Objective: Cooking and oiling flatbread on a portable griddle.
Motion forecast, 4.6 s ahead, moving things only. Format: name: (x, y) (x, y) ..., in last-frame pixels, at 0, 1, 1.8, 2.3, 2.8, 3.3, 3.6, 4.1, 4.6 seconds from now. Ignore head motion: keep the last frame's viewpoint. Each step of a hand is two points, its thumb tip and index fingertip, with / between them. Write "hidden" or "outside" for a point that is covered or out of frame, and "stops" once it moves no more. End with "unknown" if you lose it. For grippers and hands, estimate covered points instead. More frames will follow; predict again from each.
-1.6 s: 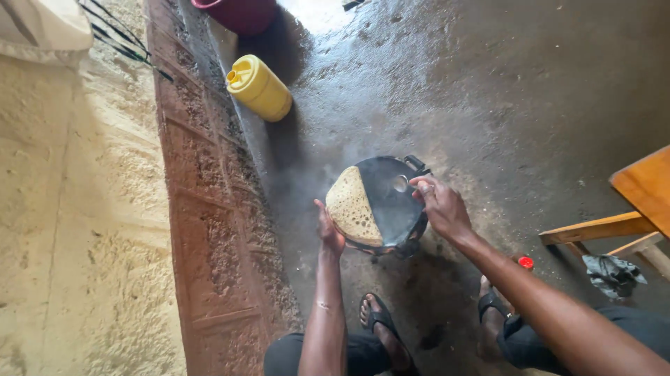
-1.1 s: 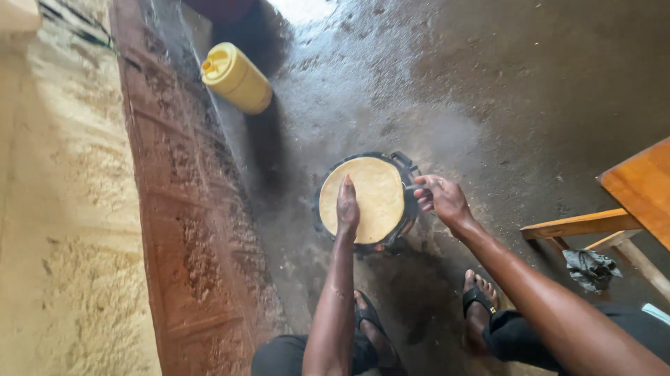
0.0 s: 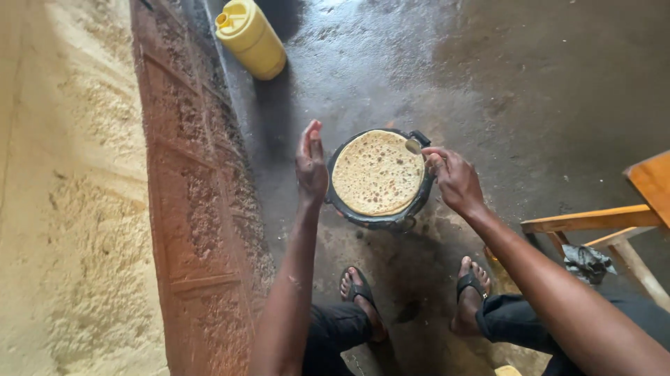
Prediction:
metal spoon: (422, 150) (421, 154) (530, 289) (524, 229) (516, 146) hidden hidden hidden (511, 153)
oil bottle with red cap: (495, 261) (495, 261) (500, 258) (475, 195) (445, 175) (442, 160) (433, 134) (443, 125) (447, 125)
stack of browned flatbreads: (377, 173) (365, 173) (368, 174) (371, 174) (365, 180) (362, 181) (377, 176) (374, 178) (371, 180)
left hand: (313, 133)/(315, 122) (370, 158)/(360, 163) (375, 165)/(364, 166) (386, 167)/(368, 155) (375, 163)/(354, 156) (379, 158)/(359, 150) (374, 144)/(355, 138) (374, 154)/(356, 148) (378, 155)/(364, 148)
right hand: (434, 154)/(425, 152) (455, 140)/(433, 152) (485, 263)/(505, 240) (458, 207)/(473, 188) (459, 196)/(461, 169) (425, 179)/(446, 153) (415, 158)/(437, 129) (427, 151)/(448, 122) (432, 148)/(454, 122)

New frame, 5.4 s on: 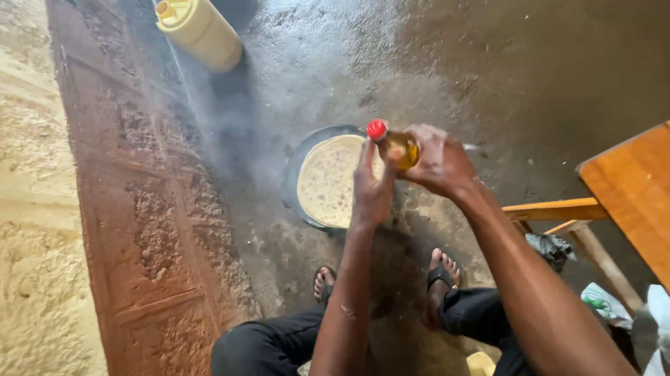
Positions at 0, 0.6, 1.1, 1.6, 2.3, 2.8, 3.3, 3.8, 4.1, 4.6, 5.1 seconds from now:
metal spoon: (466, 147) (450, 104) (359, 148) (280, 186) (182, 189) (195, 187) (188, 183) (189, 185) (182, 189) (189, 189) (370, 189)
oil bottle with red cap: (395, 146) (439, 239) (448, 238) stops
stack of browned flatbreads: (337, 181) (337, 181) (337, 181) (337, 181) (343, 178) (340, 179) (341, 172) (336, 178) (337, 182) (336, 185) (312, 191)
left hand: (393, 150)/(377, 128) (455, 230)/(446, 215) (459, 247)/(443, 224) (287, 188)/(301, 196) (182, 187)/(198, 192) (193, 185)/(211, 187) (185, 182)/(202, 184) (186, 184)/(201, 186) (178, 185)/(195, 185) (184, 184)/(203, 185) (371, 203)/(371, 205)
right hand: (394, 173)/(406, 149) (429, 103)/(436, 90) (425, 95)/(409, 118) (286, 187)/(276, 166) (322, 174)/(321, 149) (317, 177)/(315, 158) (318, 177)/(315, 153) (320, 166)/(319, 155) (309, 192)/(306, 178) (308, 194)/(309, 176) (350, 196)/(343, 181)

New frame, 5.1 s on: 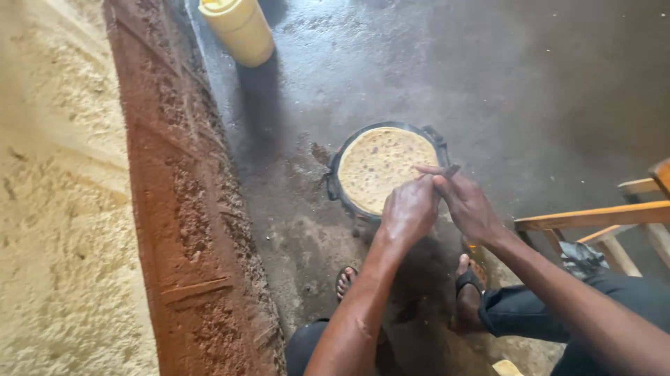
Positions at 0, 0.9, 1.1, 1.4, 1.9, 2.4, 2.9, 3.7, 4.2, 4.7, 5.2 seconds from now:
metal spoon: (445, 173) (470, 162) (470, 161) (470, 153) (429, 162) (445, 156) (553, 179) outside hidden hidden hidden
stack of browned flatbreads: (386, 170) (382, 164) (390, 172) (386, 159) (390, 167) (364, 171) (383, 169) outside outside stops
left hand: (440, 189)/(434, 193) (408, 154)/(392, 132) (407, 157)/(389, 141) (408, 163)/(395, 145) (345, 151)/(360, 151) (340, 140)/(357, 149) (377, 153)/(373, 148) outside outside outside outside
right hand: (433, 175)/(418, 163) (480, 149)/(468, 160) (480, 155)/(466, 158) (480, 152)/(465, 153) (442, 162)/(428, 160) (457, 156)/(441, 155) (435, 162)/(419, 161) outside outside unknown

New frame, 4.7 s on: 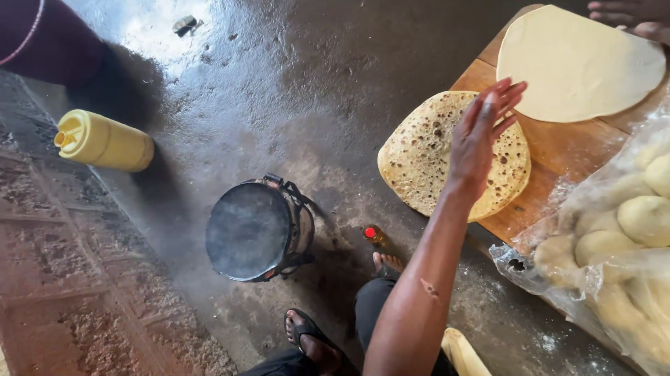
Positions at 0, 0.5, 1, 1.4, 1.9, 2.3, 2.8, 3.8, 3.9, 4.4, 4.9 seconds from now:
metal spoon: hidden hidden hidden hidden (270, 159) (267, 162) (276, 168) (299, 150) (330, 151) (488, 138) (650, 125)
stack of browned flatbreads: (453, 156) (453, 156) (453, 156) (453, 156) (453, 156) (453, 156) (453, 156) (453, 156) (453, 156) (453, 149) (479, 154)
pale raw flatbread: (579, 66) (554, 66) (455, 119) (272, 231) (254, 219) (248, 221) (245, 222) (243, 228) stops
left hand: (490, 97)/(507, 80) (503, 98)/(510, 82) (436, 105)/(435, 86) (269, 186)/(258, 168) (258, 210)/(244, 201) (261, 207)/(242, 201) (269, 206)/(255, 197) (316, 198)/(300, 187) (345, 192)/(334, 181) (401, 170)/(401, 170) (411, 185)/(402, 179)

